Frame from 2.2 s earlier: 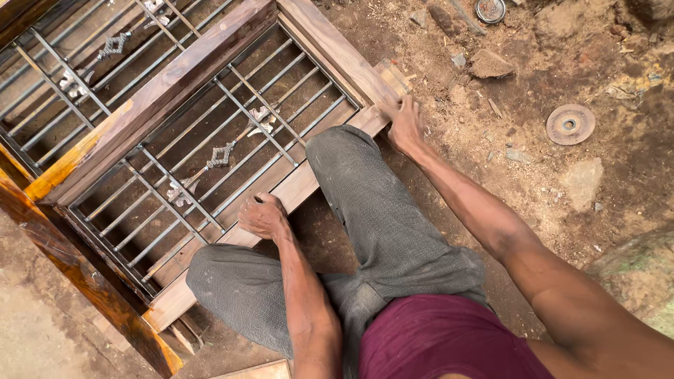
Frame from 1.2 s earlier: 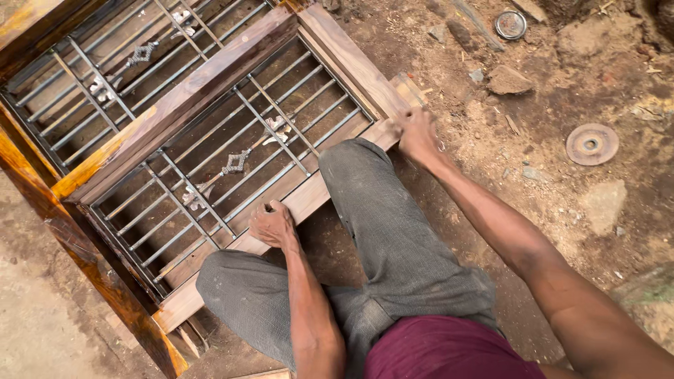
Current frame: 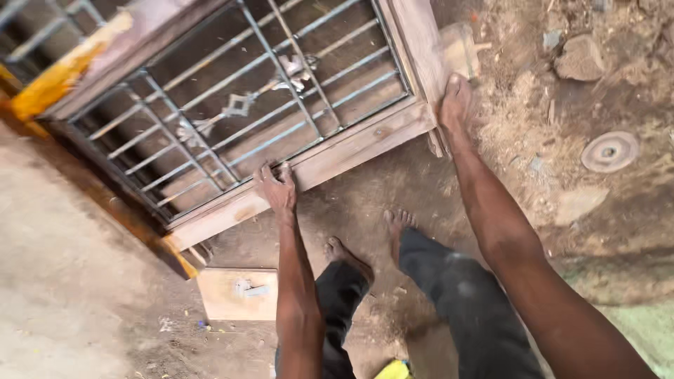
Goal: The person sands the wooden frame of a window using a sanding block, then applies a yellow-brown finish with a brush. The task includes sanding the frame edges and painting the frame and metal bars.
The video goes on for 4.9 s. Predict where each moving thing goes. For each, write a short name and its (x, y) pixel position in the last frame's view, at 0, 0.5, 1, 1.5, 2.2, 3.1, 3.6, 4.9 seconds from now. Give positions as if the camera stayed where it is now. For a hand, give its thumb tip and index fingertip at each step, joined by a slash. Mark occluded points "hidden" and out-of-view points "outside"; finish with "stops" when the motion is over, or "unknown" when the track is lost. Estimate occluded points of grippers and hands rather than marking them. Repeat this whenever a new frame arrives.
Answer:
left hand: (285, 159)/(263, 160) (368, 270)/(349, 254) (382, 209)/(352, 191) outside/(370, 38) outside outside outside outside
right hand: (459, 62)/(464, 63) (505, 238)/(497, 242) outside outside unknown

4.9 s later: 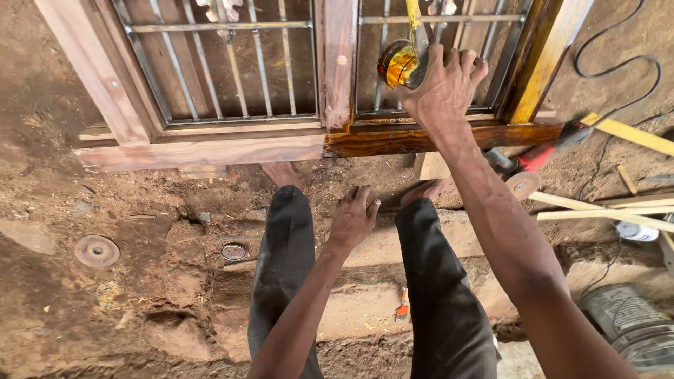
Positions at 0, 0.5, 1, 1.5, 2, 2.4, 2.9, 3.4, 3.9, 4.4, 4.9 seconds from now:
yellow-handled paintbrush: (419, 37) (421, 34) (455, 62) (472, 65) (452, 58) (442, 71) (430, 72) (427, 67) (478, 79) (503, 78) (513, 107)
left hand: (376, 203)/(370, 190) (379, 199)/(371, 187) (379, 199)/(373, 188) (379, 195)/(374, 184) (379, 192)/(375, 183) (378, 192)/(374, 183) (377, 192)/(375, 184) (377, 191)/(375, 184) (377, 188)/(376, 181) (379, 187)/(375, 181) (386, 192)/(382, 182)
right hand: (402, 93)/(432, 54) (393, 79)/(434, 42) (427, 59)/(468, 44) (456, 60)/(471, 59) (446, 53)/(457, 56) (430, 63)/(442, 70) (426, 67)/(432, 73) (423, 60)/(428, 66) (470, 69)/(486, 75) (491, 64)/(511, 70) (515, 99)/(528, 86)

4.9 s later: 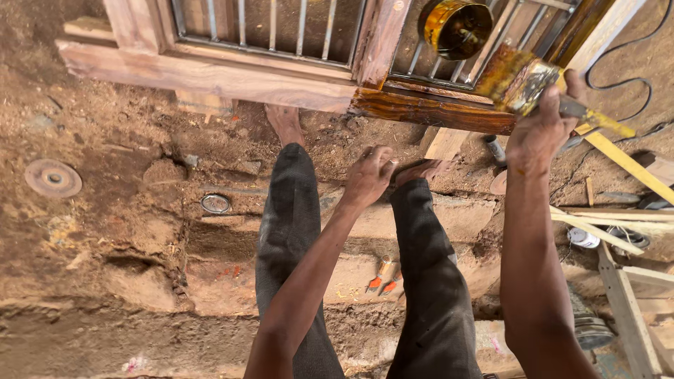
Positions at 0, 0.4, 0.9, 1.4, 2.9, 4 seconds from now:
yellow-handled paintbrush: (550, 96) (414, 102) (355, 88) (317, 76) (219, 54) (208, 24)
left hand: (394, 164)/(391, 154) (420, 174)/(414, 157) (405, 159)/(392, 136) (396, 153)/(382, 129) (388, 132)/(375, 112) (379, 128)/(367, 107)
right hand: (548, 90)/(562, 79) (409, 112)/(403, 94) (355, 78)/(335, 84) (301, 62)/(297, 66) (207, 46)/(197, 50) (206, 36)/(200, 20)

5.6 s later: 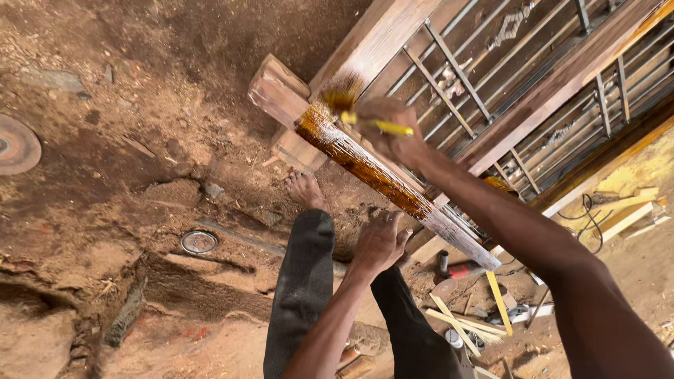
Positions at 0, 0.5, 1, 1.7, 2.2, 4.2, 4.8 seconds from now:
yellow-handled paintbrush: (360, 120) (412, 60) (460, 8) (415, 37) (319, 125) (375, 227) (367, 227)
left hand: (408, 230)/(399, 212) (407, 227)/(399, 208) (407, 231)/(399, 212) (419, 231)/(409, 209) (421, 239)/(409, 218) (358, 288)/(356, 267) (348, 283)/(347, 262)
right hand: (382, 93)/(378, 90) (406, 58)/(408, 56) (409, 33)/(414, 35) (405, 36)/(419, 39) (333, 127)/(313, 122) (382, 241)/(383, 234) (378, 232)/(377, 232)

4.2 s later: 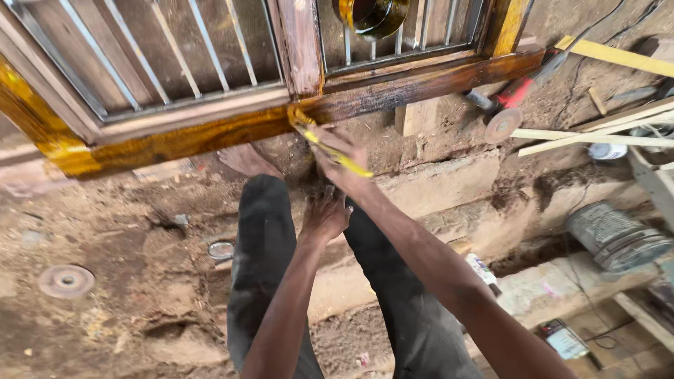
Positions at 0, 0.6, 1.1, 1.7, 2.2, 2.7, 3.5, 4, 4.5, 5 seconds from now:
yellow-handled paintbrush: (321, 142) (320, 145) (428, 114) (416, 123) (436, 22) (413, 10) (402, 16) (391, 16) (426, 12) (448, 13)
left hand: (352, 209)/(342, 188) (342, 209)/(333, 188) (351, 203)/(343, 184) (356, 200)/(349, 180) (363, 196)/(354, 175) (365, 191)/(355, 172) (366, 191)/(356, 173) (366, 192)/(356, 173) (367, 192)/(357, 173) (361, 185)/(353, 163)
right hand: (338, 150)/(340, 140) (337, 141)/(340, 138) (428, 116)/(427, 115) (429, 117)/(428, 113) (427, 16)/(432, 1) (405, 3)/outside (396, 18)/outside (387, 19)/outside (414, 19)/outside (434, 17)/(444, 0)

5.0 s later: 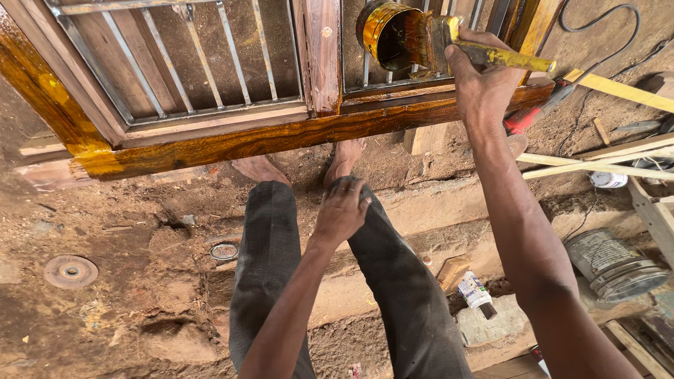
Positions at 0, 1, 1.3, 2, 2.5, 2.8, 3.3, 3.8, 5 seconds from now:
yellow-handled paintbrush: (463, 48) (460, 44) (468, 42) (490, 71) (449, 84) (477, 101) (564, 171) outside outside
small open varnish tin: (389, 35) (398, 42) (398, 43) (393, 37) (414, 31) stops
left hand: (367, 200)/(360, 178) (407, 60)/(381, 5) (405, 64)/(381, 8) (389, 61)/outside (336, 83)/(327, 15) (267, 180)/(250, 147) (237, 257)/(213, 218) (210, 305)/(174, 247) unknown
right hand: (450, 51)/(460, 36) (455, 41)/(454, 32) (466, 48)/(466, 38) (481, 71)/(485, 63) (464, 83)/(454, 80) (499, 101)/(481, 92) (613, 177)/(582, 142) outside outside

